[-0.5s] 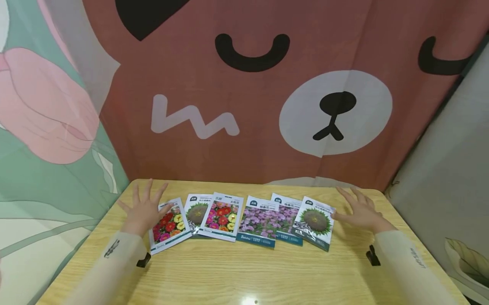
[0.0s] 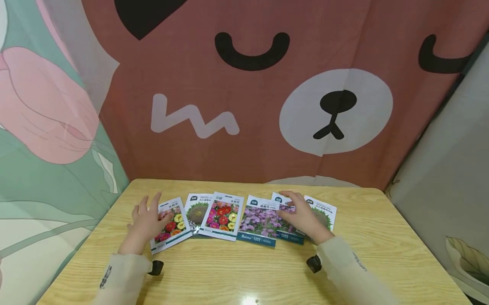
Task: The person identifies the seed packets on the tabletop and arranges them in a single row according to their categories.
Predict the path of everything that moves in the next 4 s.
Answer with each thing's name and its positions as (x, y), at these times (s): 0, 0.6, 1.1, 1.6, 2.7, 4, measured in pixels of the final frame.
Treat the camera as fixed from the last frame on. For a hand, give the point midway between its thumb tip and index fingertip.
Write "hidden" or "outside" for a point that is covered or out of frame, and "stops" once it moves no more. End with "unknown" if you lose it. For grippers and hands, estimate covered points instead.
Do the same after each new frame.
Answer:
red and yellow flower seed packet: (170, 225) (170, 225) (169, 224) (170, 222) (176, 227) (155, 255)
left hand: (167, 204) (158, 211) (155, 212) (156, 213) (163, 218) (142, 244)
right hand: (281, 202) (221, 218) (195, 227) (188, 232) (188, 234) (172, 265)

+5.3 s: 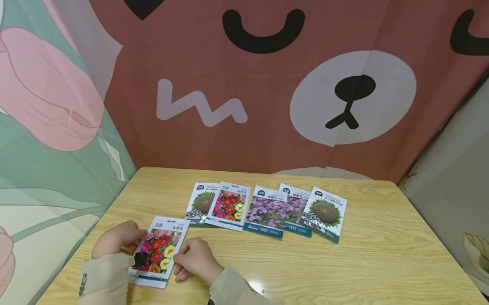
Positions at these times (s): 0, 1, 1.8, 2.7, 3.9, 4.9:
red and yellow flower seed packet: (228, 205) (228, 205) (228, 205) (228, 204) (224, 212) (202, 239)
left hand: (145, 237) (154, 215) (204, 206) (210, 208) (206, 214) (189, 227)
right hand: (176, 261) (192, 237) (241, 202) (245, 204) (247, 202) (229, 224)

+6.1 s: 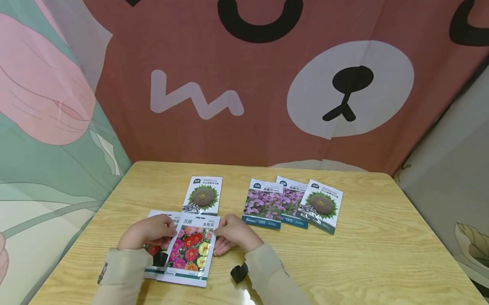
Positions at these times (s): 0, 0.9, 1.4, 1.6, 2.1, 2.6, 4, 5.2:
sunflower seed packet: (202, 197) (202, 197) (202, 197) (202, 197) (202, 197) (202, 197) (204, 197) (216, 187)
left hand: (176, 236) (175, 237) (176, 237) (176, 237) (176, 224) (184, 199) (191, 196) (198, 185)
right hand: (216, 234) (216, 234) (216, 234) (216, 234) (221, 226) (230, 205) (220, 196) (237, 185)

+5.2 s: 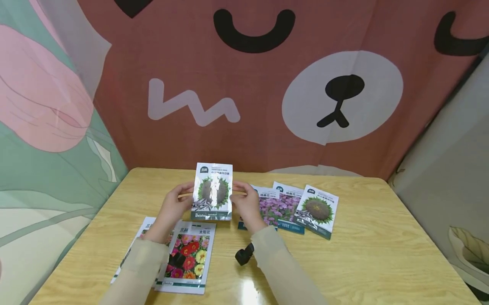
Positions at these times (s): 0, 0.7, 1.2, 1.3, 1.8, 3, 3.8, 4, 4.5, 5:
sunflower seed packet: (212, 191) (221, 216) (224, 233) (224, 236) (226, 245) (224, 254) stops
left hand: (194, 191) (201, 206) (208, 216) (209, 218) (211, 228) (211, 238) stops
right hand: (233, 190) (243, 207) (247, 220) (247, 221) (248, 230) (250, 241) stops

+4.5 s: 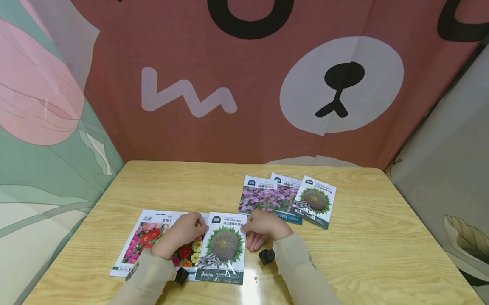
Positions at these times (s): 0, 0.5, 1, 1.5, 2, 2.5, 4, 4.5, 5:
left hand: (208, 230) (209, 229) (217, 221) (238, 204) (269, 198) (286, 202) (298, 211) (295, 210) (290, 210)
right hand: (246, 234) (246, 233) (252, 219) (266, 202) (285, 190) (304, 185) (326, 185) (330, 184) (318, 180)

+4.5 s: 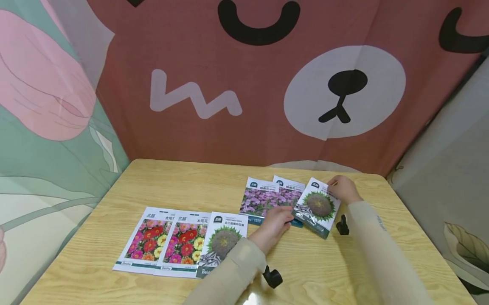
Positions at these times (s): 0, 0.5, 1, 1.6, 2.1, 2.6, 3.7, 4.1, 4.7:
sunflower seed packet: (316, 207) (309, 206) (295, 214) (278, 227) (273, 235) (268, 245) (265, 249) stops
left hand: (295, 213) (291, 212) (276, 222) (259, 238) (252, 249) (249, 256) (247, 263) stops
right hand: (331, 188) (319, 183) (306, 185) (300, 194) (295, 208) (290, 217) (282, 220) stops

